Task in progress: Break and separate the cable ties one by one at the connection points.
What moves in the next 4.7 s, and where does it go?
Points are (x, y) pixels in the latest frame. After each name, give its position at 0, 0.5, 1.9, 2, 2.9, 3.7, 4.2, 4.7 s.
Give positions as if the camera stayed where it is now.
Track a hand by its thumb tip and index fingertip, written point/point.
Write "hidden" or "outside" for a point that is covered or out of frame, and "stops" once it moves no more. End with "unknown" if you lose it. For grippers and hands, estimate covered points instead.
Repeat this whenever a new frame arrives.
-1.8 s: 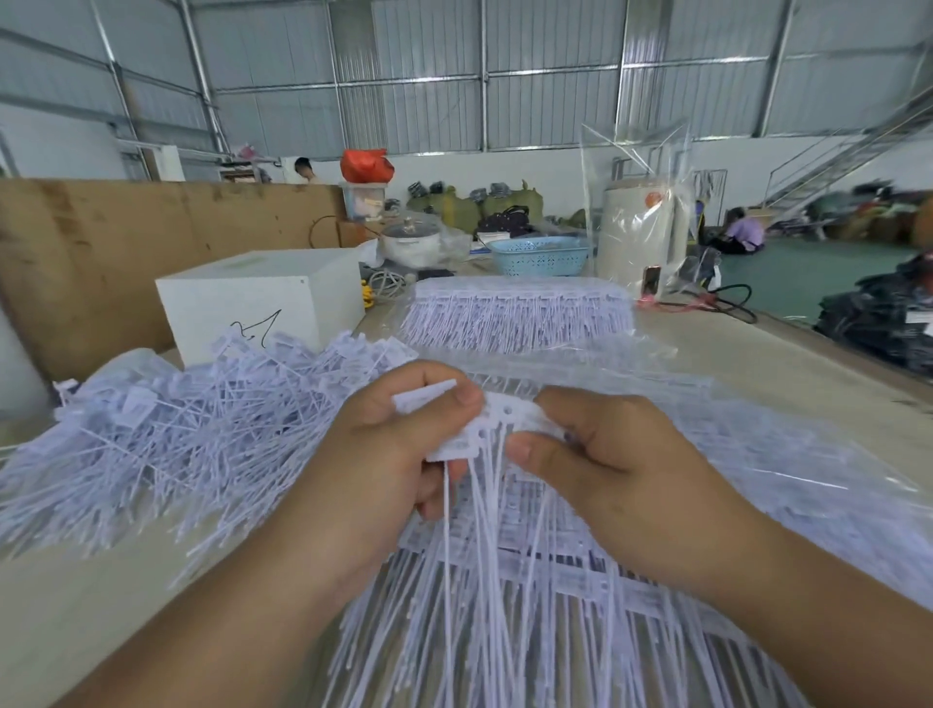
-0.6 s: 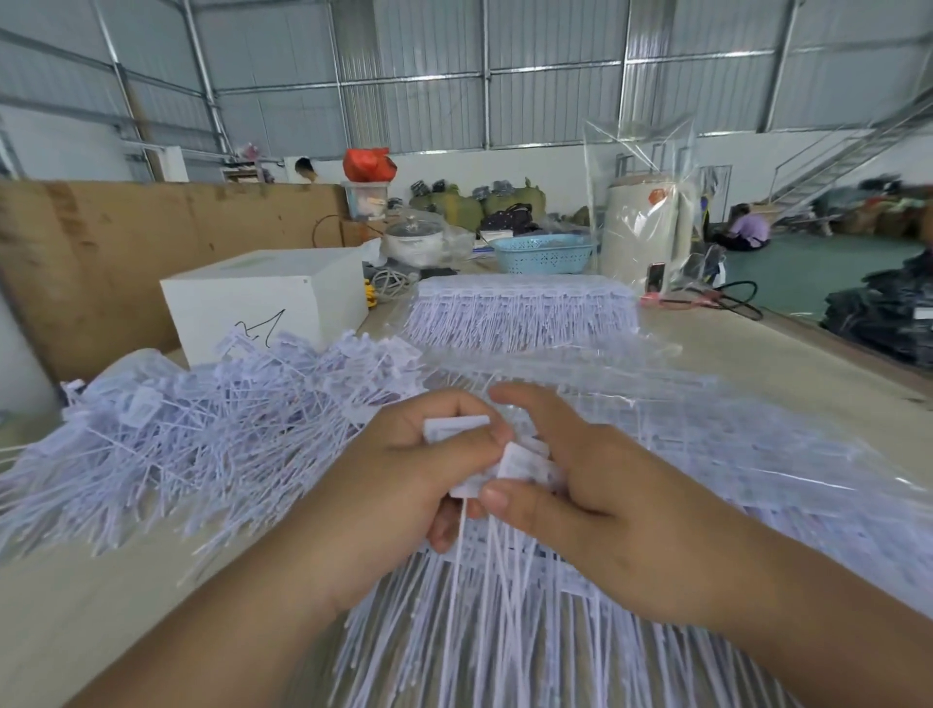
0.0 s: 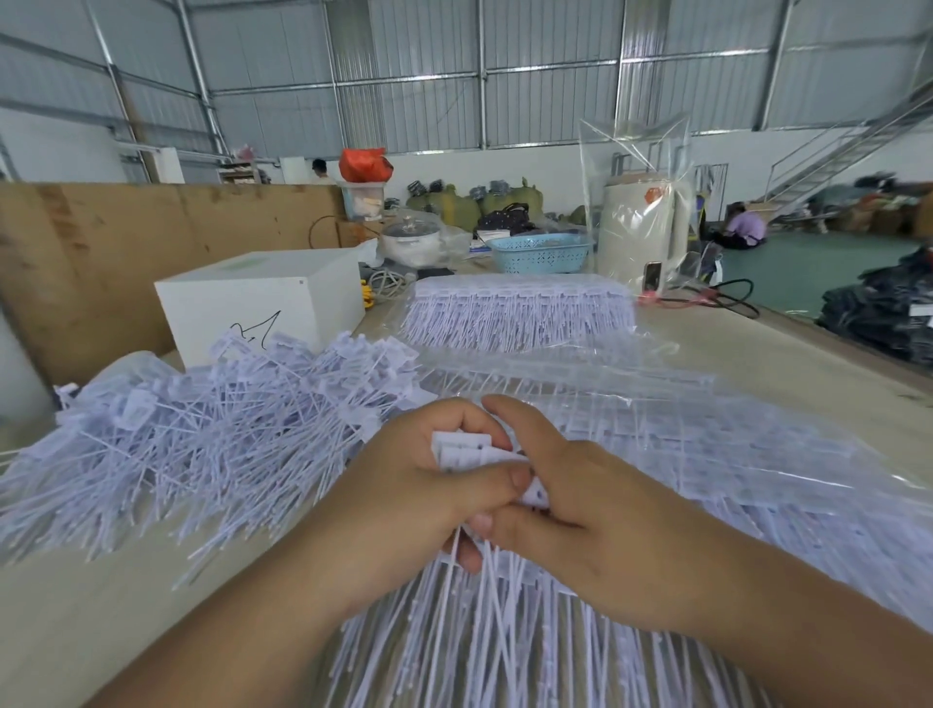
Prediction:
bunch of white cable ties: (484, 482) (476, 453) (464, 470) (466, 473) (459, 420) (453, 433) (475, 466) (475, 472)
left hand: (538, 478)/(519, 460) (509, 423)/(483, 403) (497, 441)/(467, 419) (504, 444)/(469, 422) (459, 350)/(436, 343) (480, 401)/(448, 375) (509, 433)/(482, 419) (550, 489)/(508, 431)
right hand: (463, 508)/(457, 401) (494, 430)/(538, 474) (498, 459)/(543, 491) (502, 456)/(549, 489) (500, 396)/(513, 444) (510, 403)/(522, 450) (506, 443)/(494, 359) (472, 504)/(459, 410)

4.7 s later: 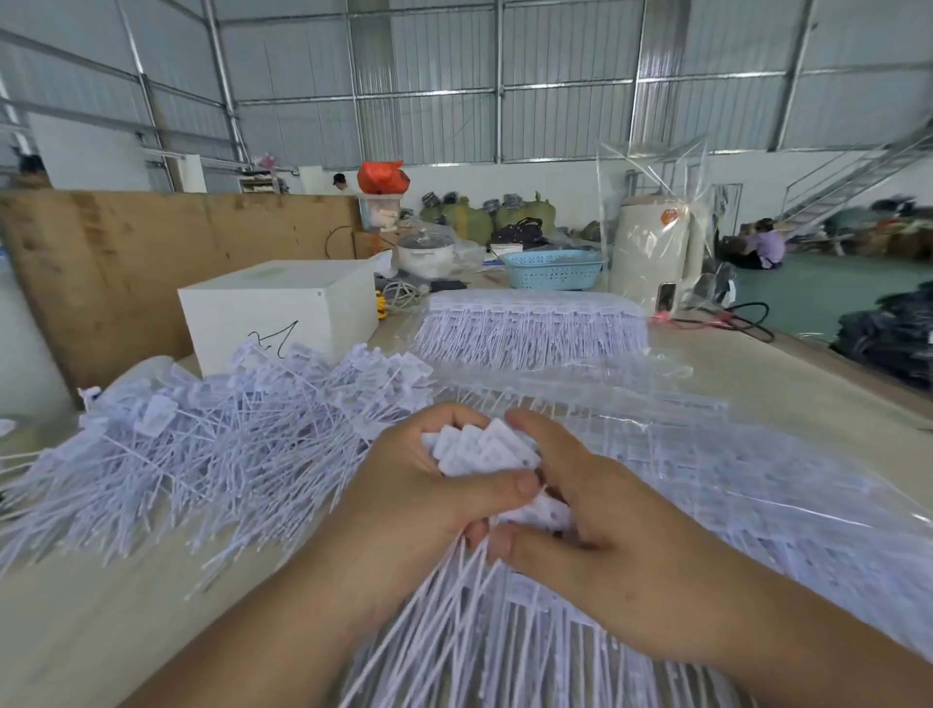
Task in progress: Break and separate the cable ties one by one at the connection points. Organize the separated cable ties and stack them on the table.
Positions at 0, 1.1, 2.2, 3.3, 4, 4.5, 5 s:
bunch of white cable ties: (488, 496) (479, 457) (496, 468) (351, 417) hidden hidden hidden
strip of white cable ties: hidden hidden hidden (485, 574) (485, 574) (496, 562) (553, 520)
left hand: (563, 517)/(522, 456) (499, 432)/(479, 414) (533, 446)/(524, 440) (359, 429)/(325, 386) (470, 503)/(483, 495) (454, 501)/(477, 508) (460, 459)/(478, 490)
right hand: (485, 528)/(473, 432) (534, 431)/(557, 487) (476, 509)/(464, 443) (483, 530)/(491, 537) (490, 564)/(514, 547) (515, 555)/(522, 561) (533, 512)/(559, 507)

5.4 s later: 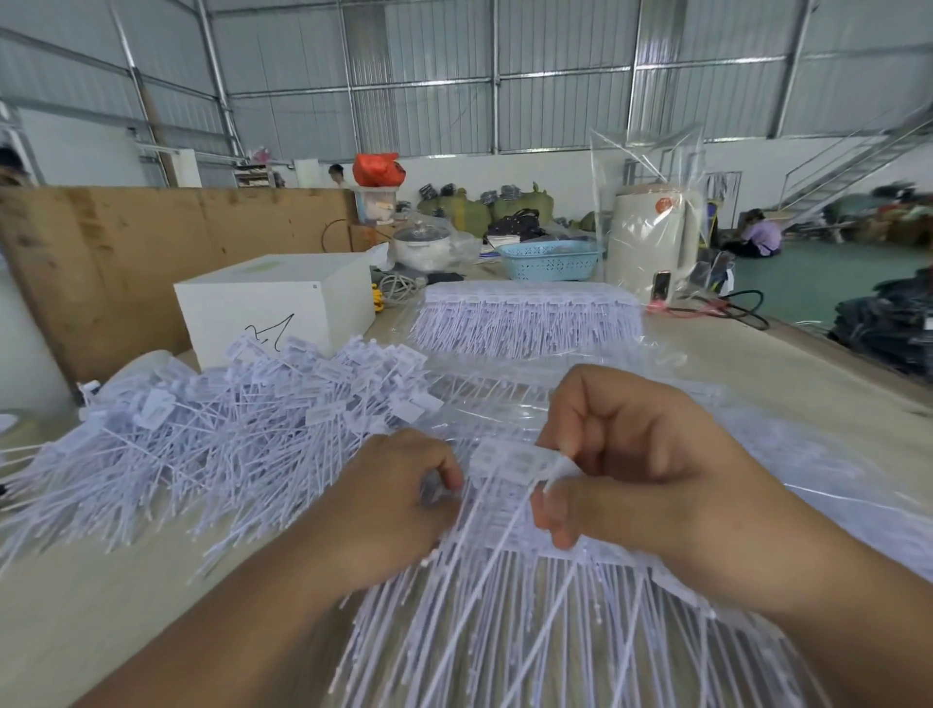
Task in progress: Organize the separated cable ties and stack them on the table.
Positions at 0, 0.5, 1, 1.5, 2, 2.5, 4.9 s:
strip of white cable ties: (528, 482) (523, 506) (513, 492) (496, 469) (500, 430) (464, 429) (461, 364)
left hand: (469, 499)/(459, 503) (501, 470)/(510, 497) (473, 466)/(450, 451) (429, 440)/(404, 413) (417, 392)/(385, 388) (367, 352)/(356, 365) (478, 423)/(467, 419)
right hand: (537, 513)/(571, 477) (518, 527)/(484, 449) (518, 547)/(531, 559) (509, 526)/(584, 555) (534, 465)/(599, 470) (507, 473)/(518, 436) (479, 340)/(465, 376)

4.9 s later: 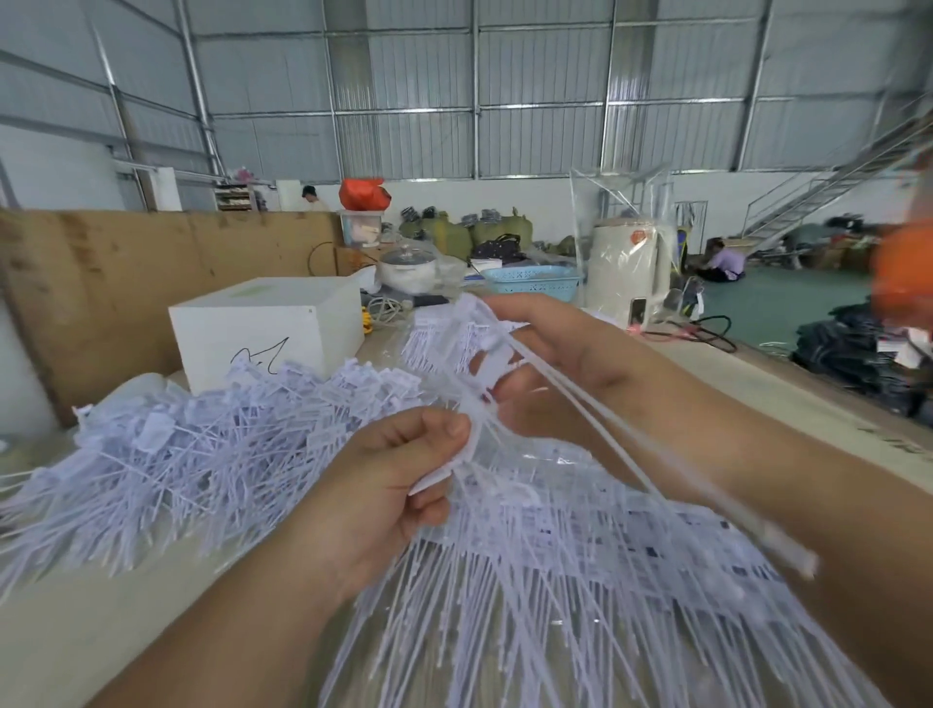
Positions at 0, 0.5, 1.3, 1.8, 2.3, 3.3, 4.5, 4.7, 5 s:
strip of white cable ties: (474, 394) (495, 408) (482, 501) (505, 506) (521, 493) (511, 515) (541, 467) (524, 508) (522, 515)
left hand: (484, 445)/(472, 442) (392, 401)/(401, 415) (486, 445)/(494, 465) (501, 493)/(500, 511) (511, 467)/(516, 502) (530, 455)/(523, 478) (477, 435)/(487, 449) (515, 455)/(514, 481) (505, 472)/(534, 490)
right hand: (482, 370)/(471, 403) (545, 407)/(511, 346) (487, 488)/(544, 521) (488, 521)/(527, 539) (503, 495)/(527, 510) (498, 505)/(481, 415) (567, 404)/(590, 453) (494, 515)/(502, 469) (477, 531)/(478, 426)

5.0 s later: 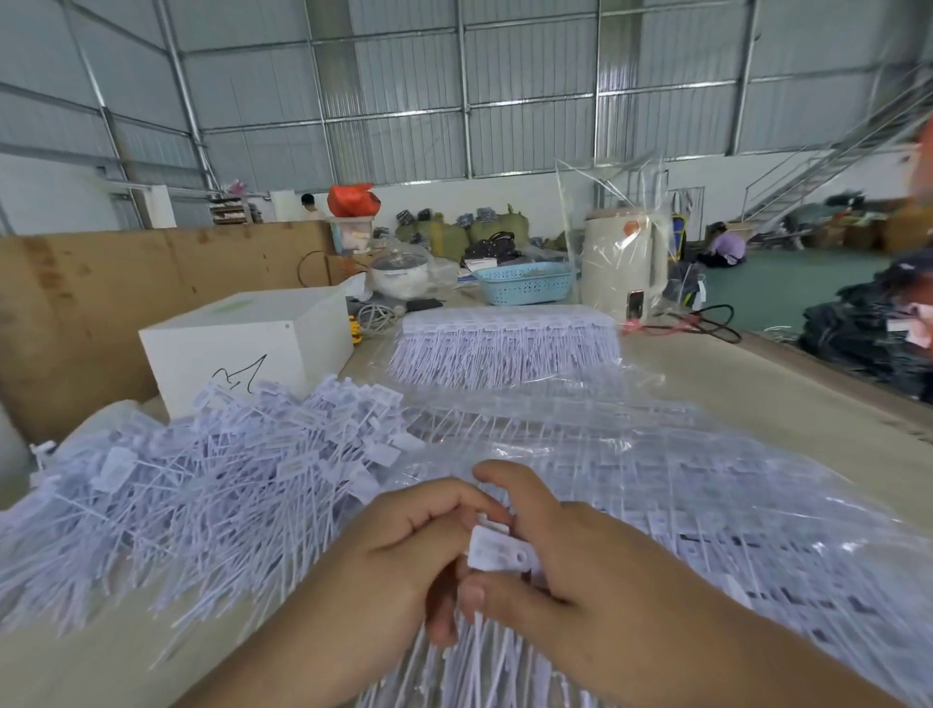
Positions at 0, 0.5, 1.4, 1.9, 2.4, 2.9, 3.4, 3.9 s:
strip of white cable ties: (499, 558) (502, 550) (506, 538) (483, 532) (474, 529) (483, 521) (495, 514) (485, 519)
left hand: (479, 507)/(514, 525) (482, 500)/(507, 513) (484, 501)/(505, 510) (519, 537)/(533, 521) (455, 496)/(477, 474) (464, 476)/(476, 449) (480, 477)/(491, 455) (485, 485)/(492, 462)
right hand: (445, 582)/(447, 454) (477, 575)/(514, 588) (464, 553)/(466, 408) (429, 596)/(474, 395) (495, 543)/(542, 545) (485, 517)/(530, 531) (501, 496)/(520, 505) (481, 540)/(469, 417)

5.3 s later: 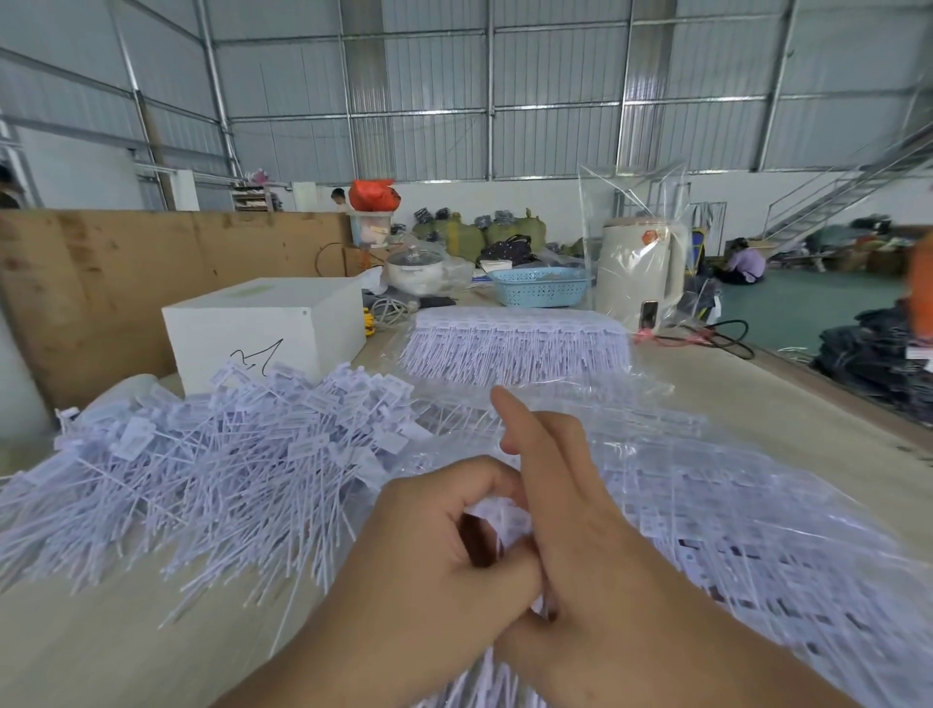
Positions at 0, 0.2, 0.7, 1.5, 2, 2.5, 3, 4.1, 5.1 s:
strip of white cable ties: (503, 533) (493, 505) (474, 487) (486, 525) (484, 491) (491, 542) (501, 547) (454, 496) (478, 525)
left hand: (536, 561)/(563, 504) (492, 496)/(502, 467) (467, 454)/(459, 450) (489, 487)/(479, 481) (485, 440)/(485, 455) (536, 482)/(503, 490) (521, 504)/(521, 500) (463, 438)/(409, 486) (487, 458)/(442, 500)
right hand: (486, 605)/(464, 392) (499, 499)/(497, 482) (598, 386)/(609, 436) (509, 505)/(549, 546) (516, 447)/(554, 505) (501, 491)/(490, 429) (521, 491)/(487, 432) (509, 485)/(499, 450) (486, 531)/(471, 499)

